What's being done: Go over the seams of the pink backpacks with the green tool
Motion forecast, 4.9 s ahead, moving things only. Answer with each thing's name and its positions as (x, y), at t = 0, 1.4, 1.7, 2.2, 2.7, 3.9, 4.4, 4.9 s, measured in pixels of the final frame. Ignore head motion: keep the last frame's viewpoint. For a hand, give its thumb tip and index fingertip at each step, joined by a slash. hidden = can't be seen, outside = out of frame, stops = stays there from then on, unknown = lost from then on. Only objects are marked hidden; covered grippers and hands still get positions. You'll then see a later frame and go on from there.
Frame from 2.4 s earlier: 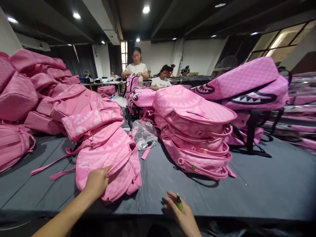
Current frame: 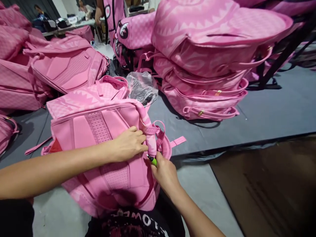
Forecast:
pink backpack with padded back panel: (106, 158) (110, 156) (108, 155) (105, 157) (103, 155) (102, 166) (107, 167) (109, 162)
green pen-shaped tool: (154, 161) (148, 162) (145, 156) (142, 151) (138, 153) (160, 149) (158, 149) (162, 151)
left hand: (145, 148)/(143, 148) (135, 145)/(136, 145) (132, 145)/(134, 146) (131, 147)/(133, 146) (129, 145)/(133, 145) (109, 122)/(112, 113) (84, 98)/(83, 106) (66, 153)/(68, 143)
right hand: (154, 162)/(153, 158) (151, 153)/(145, 150) (145, 147)/(136, 143) (142, 148)/(139, 147) (141, 145)/(139, 146) (154, 136)/(146, 133) (161, 137)/(144, 141) (151, 147)/(149, 140)

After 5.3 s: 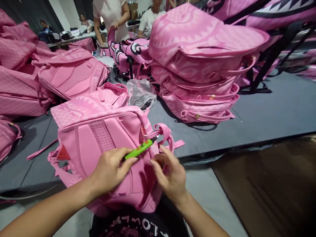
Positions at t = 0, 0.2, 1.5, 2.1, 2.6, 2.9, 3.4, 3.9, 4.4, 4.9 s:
pink backpack with padded back panel: (111, 161) (111, 161) (107, 152) (111, 154) (107, 188) (140, 215) (139, 178) (139, 169) (137, 167) (139, 165)
green pen-shaped tool: (140, 149) (156, 162) (165, 162) (166, 162) (170, 212) (155, 186) (155, 177) (155, 159) (152, 155) (153, 154)
left hand: (137, 161)/(138, 156) (147, 173)/(148, 162) (140, 156)/(141, 156) (142, 156)/(140, 156) (133, 169)/(125, 171) (124, 162)/(127, 156) (134, 154)/(141, 125) (139, 145)/(150, 125) (139, 142)/(150, 124) (137, 141)/(146, 123)
right hand: (149, 161)/(148, 149) (148, 163)/(146, 152) (150, 156)/(150, 156) (149, 156)/(148, 157) (145, 190)/(149, 187) (142, 173)/(137, 166) (146, 182)/(139, 166) (148, 161)/(142, 153) (147, 157)/(140, 152) (148, 154)/(143, 150)

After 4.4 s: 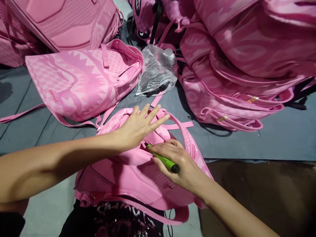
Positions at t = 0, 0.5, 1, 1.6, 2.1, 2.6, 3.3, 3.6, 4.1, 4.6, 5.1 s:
pink backpack with padded back panel: (138, 166) (141, 163) (139, 159) (140, 159) (140, 159) (141, 160) (137, 159) (141, 160) (141, 158) (142, 159) (143, 162)
green pen-shaped tool: (163, 159) (164, 156) (167, 155) (164, 152) (165, 151) (167, 154) (199, 161) (167, 152) (161, 155) stops
left hand: (145, 133)/(167, 116) (142, 132)/(161, 111) (150, 135)/(176, 121) (147, 130)/(166, 115) (143, 129)/(163, 113) (144, 128)/(164, 112) (155, 130)/(176, 118) (150, 132)/(173, 112) (146, 135)/(170, 114) (141, 133)/(168, 115) (141, 127)/(161, 113)
right hand: (155, 158)/(147, 151) (157, 153)/(150, 147) (159, 153)/(152, 146) (157, 150)/(151, 143) (157, 148)/(151, 142) (158, 148)/(152, 143) (183, 149)/(175, 141) (163, 152)/(147, 143) (166, 146)/(151, 141) (163, 144)/(154, 141) (163, 145)/(150, 140)

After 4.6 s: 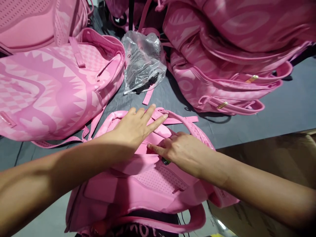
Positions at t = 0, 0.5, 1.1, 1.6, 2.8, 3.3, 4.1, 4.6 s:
pink backpack with padded back panel: (143, 174) (145, 178) (142, 178) (147, 179) (143, 177) (140, 177) (126, 186) (121, 186)
green pen-shaped tool: (165, 161) (165, 161) (159, 163) hidden hidden hidden (138, 173) (139, 174)
left hand: (137, 142)/(164, 115) (135, 135)/(155, 114) (124, 137)/(144, 110) (117, 138)/(142, 116) (84, 153)/(106, 117) (83, 151)/(102, 118) (81, 151)/(102, 119) (91, 158)/(101, 140)
right hand: (164, 150)/(153, 147) (164, 151)/(148, 147) (162, 153)/(145, 146) (158, 153)/(142, 148) unknown

